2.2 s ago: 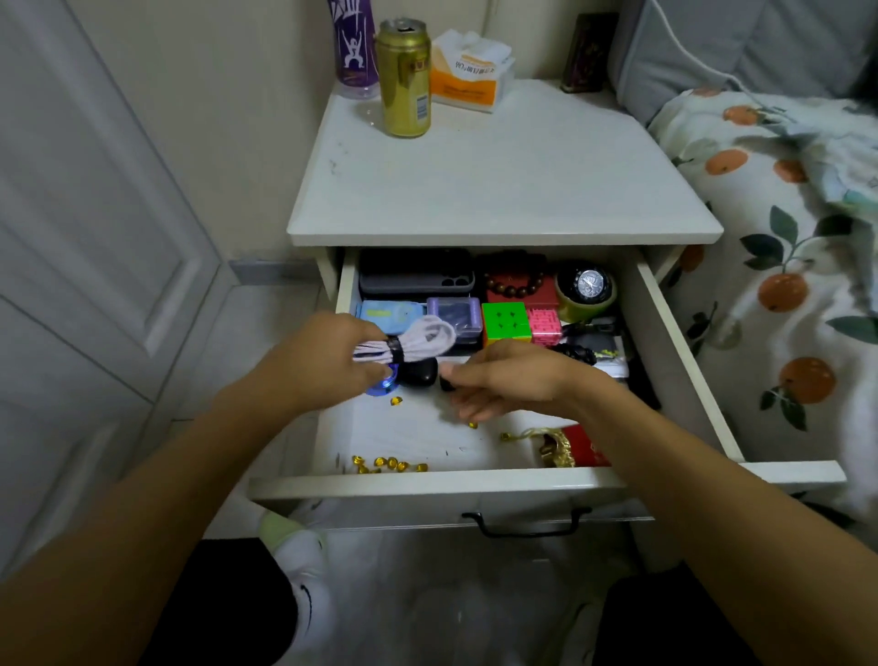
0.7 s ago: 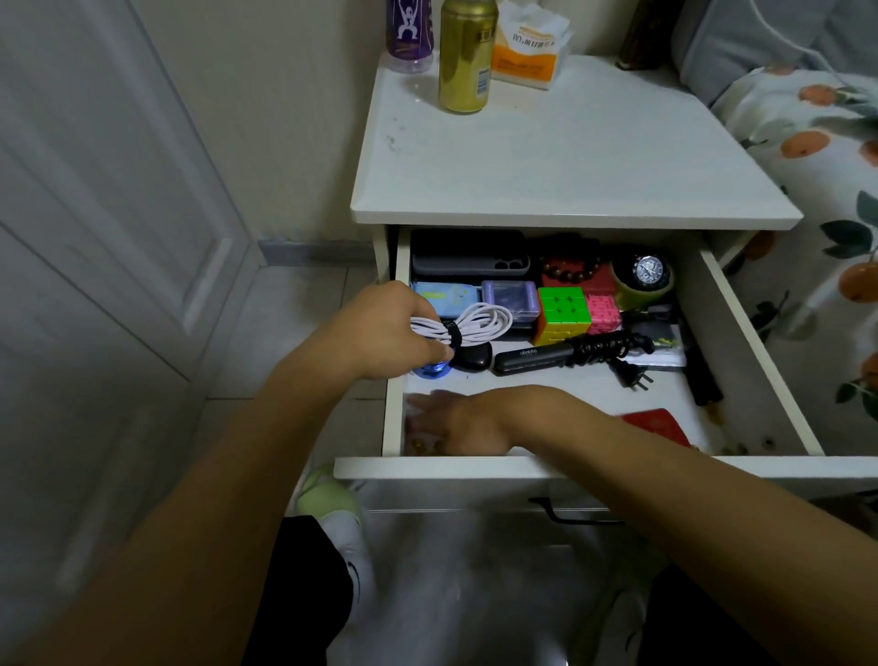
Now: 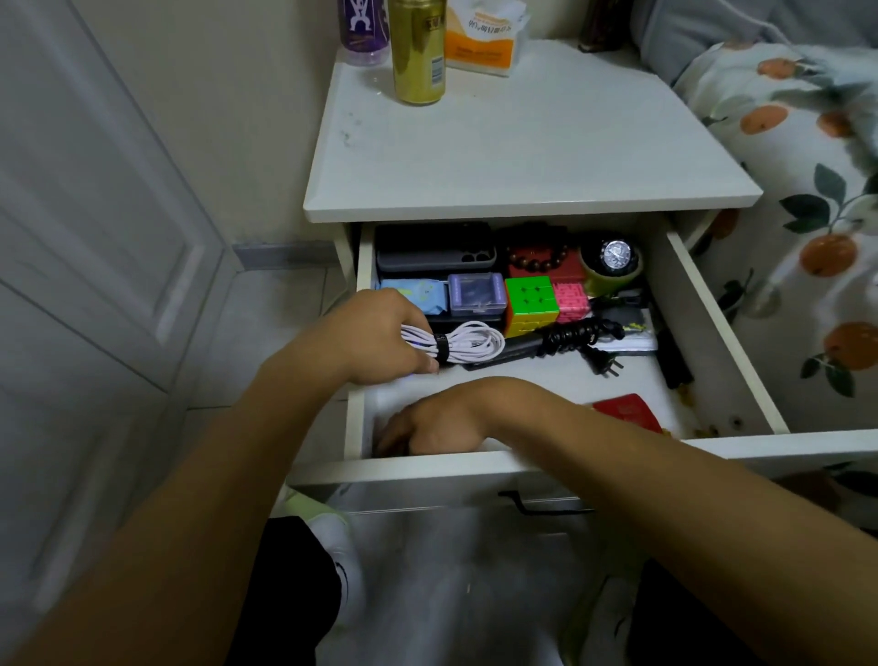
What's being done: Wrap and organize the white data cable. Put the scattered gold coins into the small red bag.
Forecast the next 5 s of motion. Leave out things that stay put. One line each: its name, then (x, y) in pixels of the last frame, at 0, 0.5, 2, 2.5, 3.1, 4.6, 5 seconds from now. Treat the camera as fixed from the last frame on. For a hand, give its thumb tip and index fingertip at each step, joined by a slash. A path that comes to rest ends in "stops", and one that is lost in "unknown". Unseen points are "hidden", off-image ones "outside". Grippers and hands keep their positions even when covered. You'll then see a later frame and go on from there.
coiled white data cable: (454, 343) (449, 355) (455, 391) (465, 387) hidden hidden hidden
small red drawstring bag: (627, 413) (627, 413) (627, 413) (627, 413) (659, 396) (616, 379) (592, 384)
left hand: (435, 364)/(433, 360) (433, 371)/(431, 363) (447, 396)/(441, 371) (481, 382)/(476, 371) (603, 372)/(621, 371) (582, 360)/(588, 363) (568, 362)/(573, 366)
right hand: (412, 450)/(383, 450) (475, 437)/(454, 407) (581, 394)/(558, 384) (629, 380)/(595, 372) (720, 361)/(675, 351) (646, 427)/(649, 423) (653, 428)/(661, 428)

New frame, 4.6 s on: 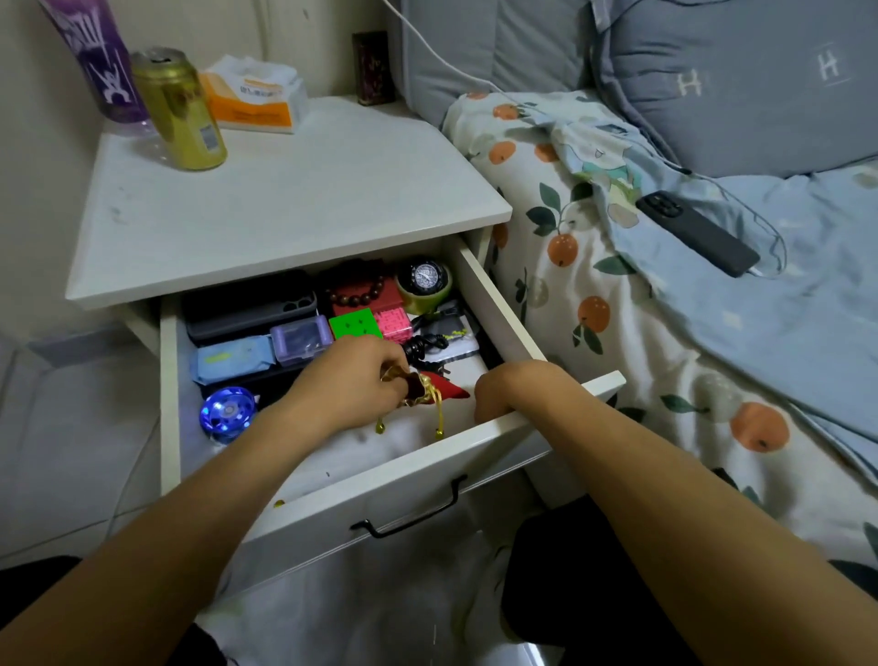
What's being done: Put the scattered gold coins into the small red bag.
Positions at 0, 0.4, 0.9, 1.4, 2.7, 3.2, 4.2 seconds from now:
small red drawstring bag: (432, 389) (421, 397) (400, 381) (386, 392) (384, 440) stops
left hand: (402, 380)/(409, 380) (394, 384)/(400, 386) (369, 366)/(376, 371) (356, 374)/(358, 383) (316, 329)/(309, 345) (310, 327)/(300, 350) (313, 338)/(297, 362)
right hand: (477, 421)/(485, 415) (483, 420)/(493, 417) (492, 402)/(486, 405) (442, 442)/(431, 411) (374, 323)/(377, 338) (328, 309)/(337, 308) (335, 312)/(337, 315)

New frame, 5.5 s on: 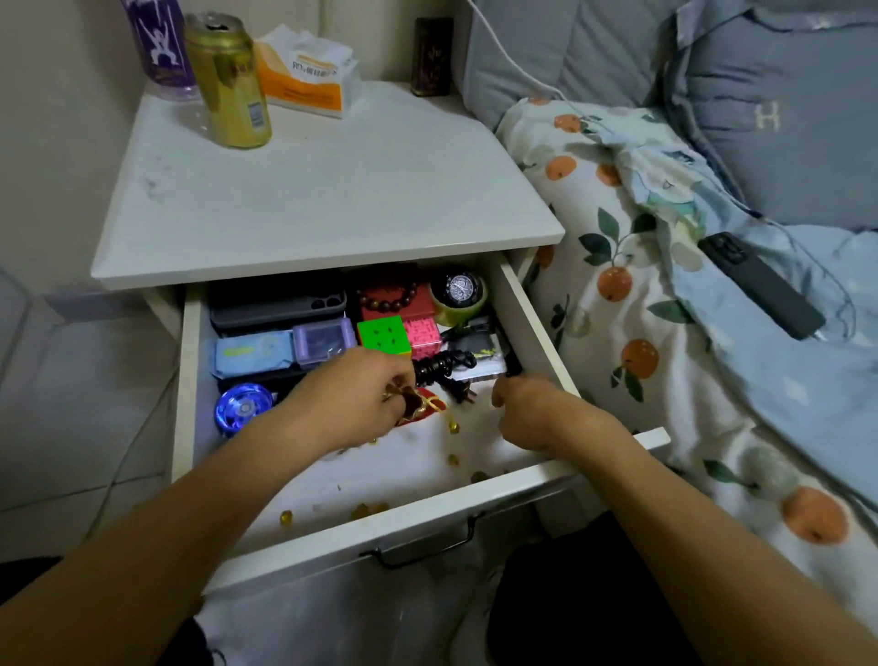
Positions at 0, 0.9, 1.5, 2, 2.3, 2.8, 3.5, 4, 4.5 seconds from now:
small red drawstring bag: (418, 405) (404, 391) (409, 408) (417, 418) (420, 424) (417, 431) (418, 435) (393, 404) (399, 412)
left hand: (399, 402)/(410, 398) (383, 379)/(396, 372) (388, 393)/(397, 391) (399, 403)/(410, 400) (400, 408)/(410, 408) (402, 414)/(412, 412) (402, 418)/(414, 417) (370, 385)/(386, 384) (383, 394)/(393, 398)
right hand: (509, 410)/(494, 397) (471, 471)/(487, 477) (517, 446)/(521, 454) (513, 441)/(511, 415) (506, 453)/(511, 423) (513, 465)/(515, 467) (461, 472)/(475, 466) (440, 449)/(438, 437) (440, 402)/(430, 396)

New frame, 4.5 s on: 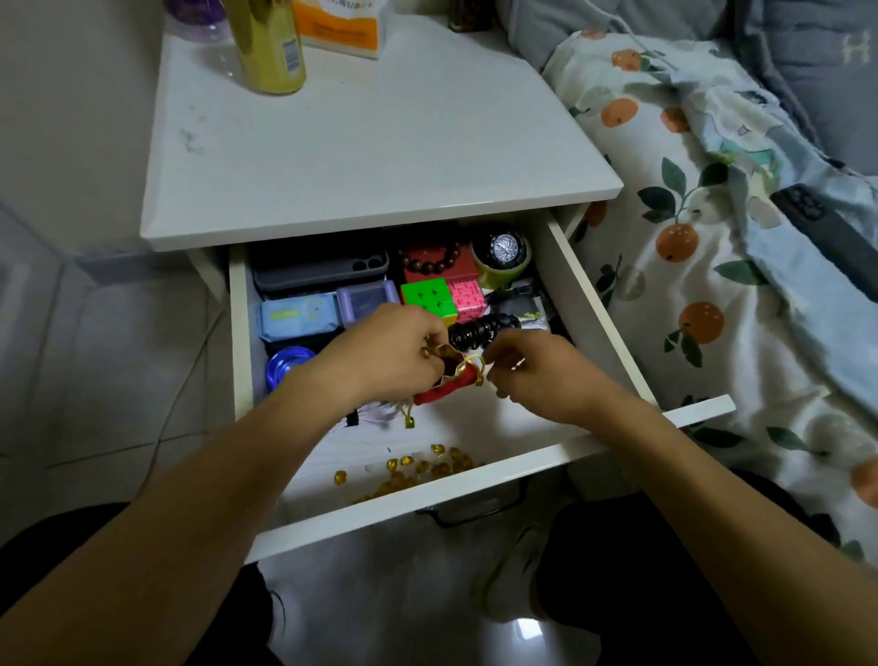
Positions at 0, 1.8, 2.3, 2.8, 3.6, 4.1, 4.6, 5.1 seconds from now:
small red drawstring bag: (449, 376) (459, 404) (487, 380) (487, 404) (489, 412) (495, 411) (489, 403) (502, 391)
handful of gold coins: (418, 470) (417, 463) hidden hidden (502, 389) hidden hidden hidden
left hand: (436, 358)/(445, 362) (393, 462)/(410, 452) (490, 482)/(481, 443) (441, 454)/(441, 453) (482, 388)/(502, 382) (473, 374)/(512, 359) (416, 427)/(430, 416) (434, 430)/(462, 411)
right hand: (491, 366)/(480, 360) (474, 389)/(489, 393) (504, 370)/(527, 372) (504, 388)/(515, 392) (501, 386)/(514, 402) (502, 382)/(516, 403) (505, 380)/(503, 390) (517, 366)/(521, 374)

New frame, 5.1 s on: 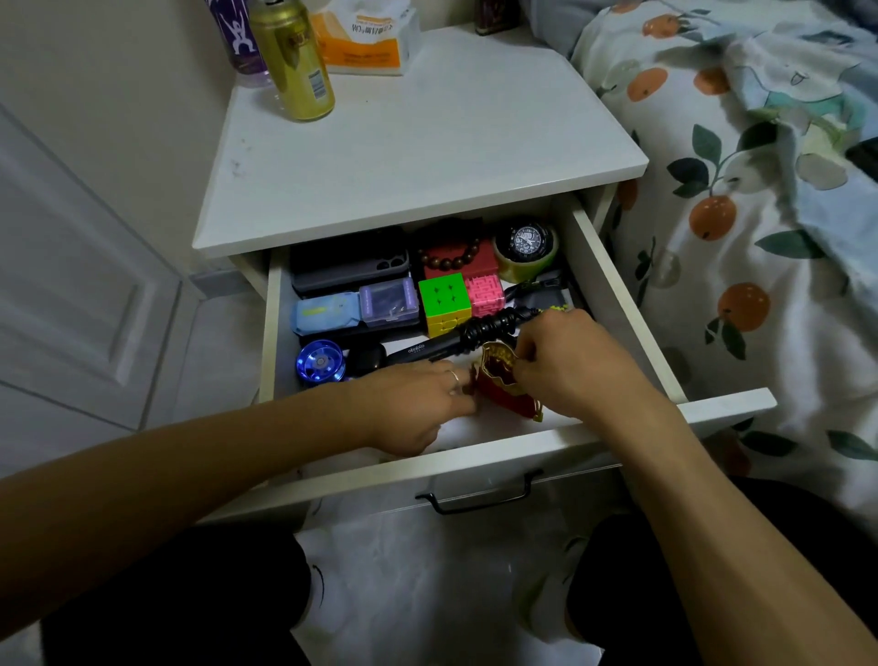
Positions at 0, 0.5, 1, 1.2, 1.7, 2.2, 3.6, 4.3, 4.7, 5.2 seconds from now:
small red drawstring bag: (503, 382) (501, 384) (476, 389) (472, 389) (477, 393) (480, 399) (428, 364) (376, 325) (385, 350) (377, 361)
handful of gold coins: hidden hidden hidden hidden hidden hidden hidden (451, 452) (451, 452) (402, 461)
left hand: (440, 420)/(474, 404) (406, 396)/(414, 406) (455, 441)/(454, 439) (460, 441)/(460, 446) (438, 448)/(451, 463) (430, 448)/(452, 446) (414, 341)/(415, 352) (358, 308)/(361, 316) (370, 329)/(375, 336) (361, 339)/(369, 342)
right hand: (518, 356)/(525, 366) (506, 365)/(516, 372) (488, 383)/(491, 383) (486, 384)/(488, 386) (494, 386)/(491, 386) (498, 379)/(492, 386) (465, 332)/(460, 351) (445, 374)/(435, 372) (464, 418)/(461, 406) (427, 450)/(409, 451)

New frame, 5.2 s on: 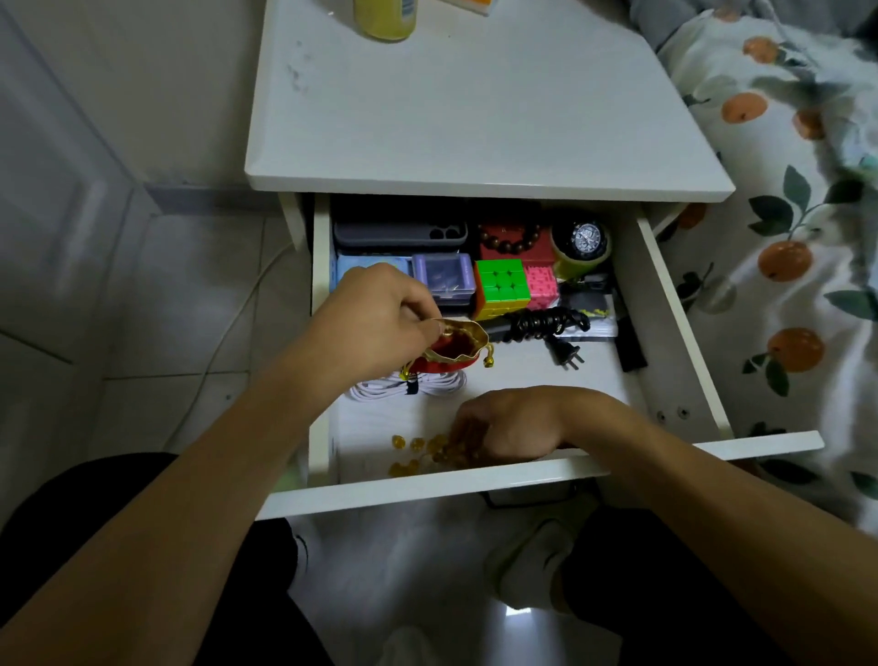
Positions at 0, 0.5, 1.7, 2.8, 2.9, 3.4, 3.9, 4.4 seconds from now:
small red drawstring bag: (450, 347) (455, 365) (456, 362) (450, 369) (448, 371) (442, 375) (453, 394) (438, 381)
handful of gold coins: (450, 450) (450, 452) (430, 448) (418, 440) (424, 438) (511, 396) (485, 379) hidden
left hand: (435, 321)/(443, 326) (445, 341)/(447, 347) (448, 337)/(450, 341) (445, 343)/(445, 345) (441, 346)/(441, 347) (436, 349)/(439, 356) (460, 357)/(468, 376) (424, 345)/(436, 367)
right hand: (482, 444)/(451, 440) (466, 449)/(467, 456) (445, 449)/(436, 428) (428, 457)/(414, 460) (438, 453)/(429, 453) (506, 365)/(481, 399) (516, 361)/(484, 376) (490, 348)/(479, 366)

